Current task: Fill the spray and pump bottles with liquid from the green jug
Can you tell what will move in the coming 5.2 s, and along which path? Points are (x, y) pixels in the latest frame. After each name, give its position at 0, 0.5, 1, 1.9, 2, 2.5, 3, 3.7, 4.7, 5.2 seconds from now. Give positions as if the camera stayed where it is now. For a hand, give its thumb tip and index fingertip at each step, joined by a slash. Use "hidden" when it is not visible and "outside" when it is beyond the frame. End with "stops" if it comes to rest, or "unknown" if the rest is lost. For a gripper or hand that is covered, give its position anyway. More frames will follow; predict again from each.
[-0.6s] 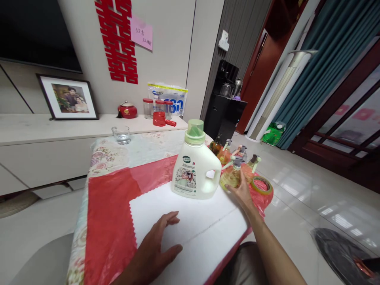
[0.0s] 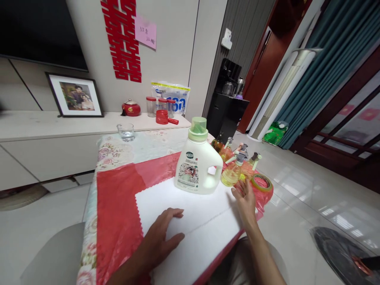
left hand: (177, 233)/(182, 214) (177, 238)/(184, 223) (174, 225)/(180, 217) (160, 222)/(163, 197) (160, 222)/(163, 197) (157, 225)/(163, 197) (159, 224)/(166, 196) (161, 225)/(170, 198) (159, 222)/(167, 198) (192, 144)/(178, 118)
right hand: (233, 184)/(243, 177) (202, 204)/(202, 196) (190, 209)/(186, 204) (191, 214)/(196, 191) (191, 214)/(196, 191) (189, 215)/(194, 193) (189, 215)/(192, 194) (191, 217)/(192, 195) (190, 215)/(189, 195) (216, 171)/(221, 155)

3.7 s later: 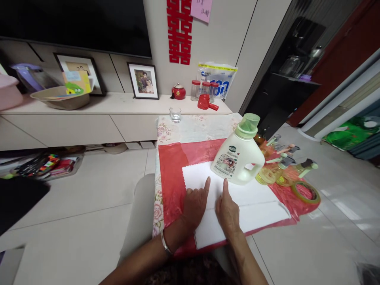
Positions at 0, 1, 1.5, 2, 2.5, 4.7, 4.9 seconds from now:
yellow ribbed spray bottle: (268, 174) (268, 174) (268, 174) (268, 174) (268, 174) (225, 203) (224, 209)
gray trigger spray head: (286, 162) (286, 162) (286, 162) (286, 162) (286, 162) (239, 183) (237, 186)
green jug cap: (248, 125) (248, 125) (248, 125) (249, 108) (179, 146) (173, 147) (173, 147)
left hand: (199, 194)/(209, 179) (198, 192)/(206, 178) (239, 141)/(229, 113) (257, 117)/(252, 99) (183, 149)/(179, 144) unknown
right hand: (223, 198)/(226, 182) (224, 197)/(225, 182) (255, 169)/(264, 155) (256, 168)/(260, 156) (254, 168)/(258, 156) (233, 196)/(235, 185) (232, 195)/(231, 188)

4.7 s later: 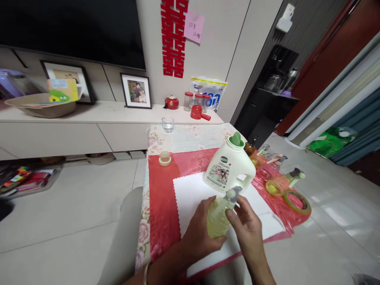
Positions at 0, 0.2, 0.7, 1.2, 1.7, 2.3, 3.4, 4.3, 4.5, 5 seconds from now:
yellow ribbed spray bottle: (218, 219) (217, 226) (205, 222) (195, 231) (189, 250) (185, 220) (269, 156) (260, 146) stops
gray trigger spray head: (232, 196) (230, 199) (224, 193) (221, 175) (188, 165) (182, 168) stops
right hand: (226, 211)/(228, 198) (225, 210)/(224, 202) (213, 204)/(212, 189) (215, 183)/(209, 167) (189, 161)/(190, 162) (194, 178)/(193, 175) (259, 164)/(272, 140) (260, 155)/(260, 132) (265, 155)/(260, 132) (269, 153)/(259, 130)

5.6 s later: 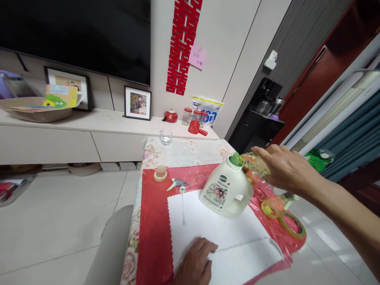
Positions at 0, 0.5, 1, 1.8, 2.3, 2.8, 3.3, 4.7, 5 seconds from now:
yellow ribbed spray bottle: (255, 164) (252, 161) (251, 157) (252, 147) (254, 147) (256, 154) hidden (210, 248) (209, 243)
gray trigger spray head: (179, 184) (179, 184) (179, 184) (179, 184) (179, 184) (179, 184) (179, 185) (165, 175) (179, 185)
left hand: (203, 265)/(217, 254) (203, 266)/(217, 254) (204, 266)/(217, 256) (203, 267)/(217, 256) (203, 266)/(218, 256) (203, 266)/(218, 255) (180, 197)/(185, 193) (170, 180)/(166, 177) (183, 193)/(180, 188)
right hand: (266, 169)/(253, 150) (272, 162)/(251, 149) (269, 156)/(250, 149) (260, 148)/(248, 145) (266, 146)/(250, 144) (278, 160)/(257, 145) unknown

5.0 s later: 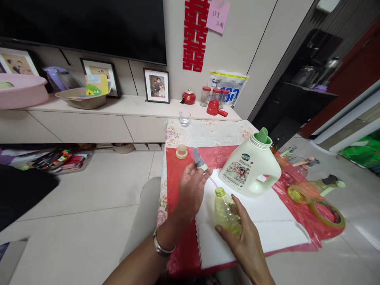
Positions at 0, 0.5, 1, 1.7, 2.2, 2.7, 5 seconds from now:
yellow ribbed spray bottle: (227, 214) (225, 211) (224, 220) (219, 214) (218, 209) (221, 211) (200, 152)
gray trigger spray head: (199, 160) (208, 174) (204, 175) (198, 176) (200, 173) (202, 169) (199, 133)
left hand: (203, 166)/(199, 163) (214, 185)/(214, 178) (210, 184)/(209, 180) (202, 182)/(203, 183) unknown
right hand: (220, 223)/(233, 196) (221, 217)/(232, 192) (246, 208)/(221, 197) (243, 206)/(237, 208) (213, 223)/(232, 201) (235, 212)/(226, 203) (310, 190)/(315, 192)

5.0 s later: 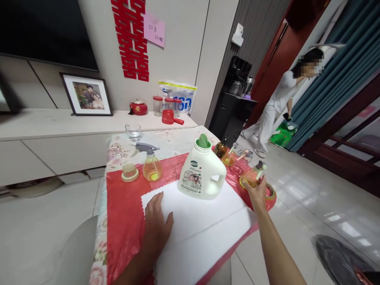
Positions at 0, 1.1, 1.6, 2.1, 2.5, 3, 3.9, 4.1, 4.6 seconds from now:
yellow ribbed spray bottle: (249, 179) (201, 254) (192, 230) (194, 218) (221, 216) (225, 186) (230, 144) stops
gray trigger spray head: (260, 169) (212, 201) (188, 184) (160, 171) (137, 177) (154, 189) stops
left hand: (168, 211)/(163, 193) (204, 225)/(216, 211) (191, 207)/(193, 189) (169, 183)/(165, 176) (146, 181)/(145, 177) (162, 194)/(161, 188) stops
right hand: (252, 177)/(256, 177) outside/(194, 215) (190, 250)/(191, 200) (186, 232)/(197, 196) (215, 226)/(226, 195) unknown

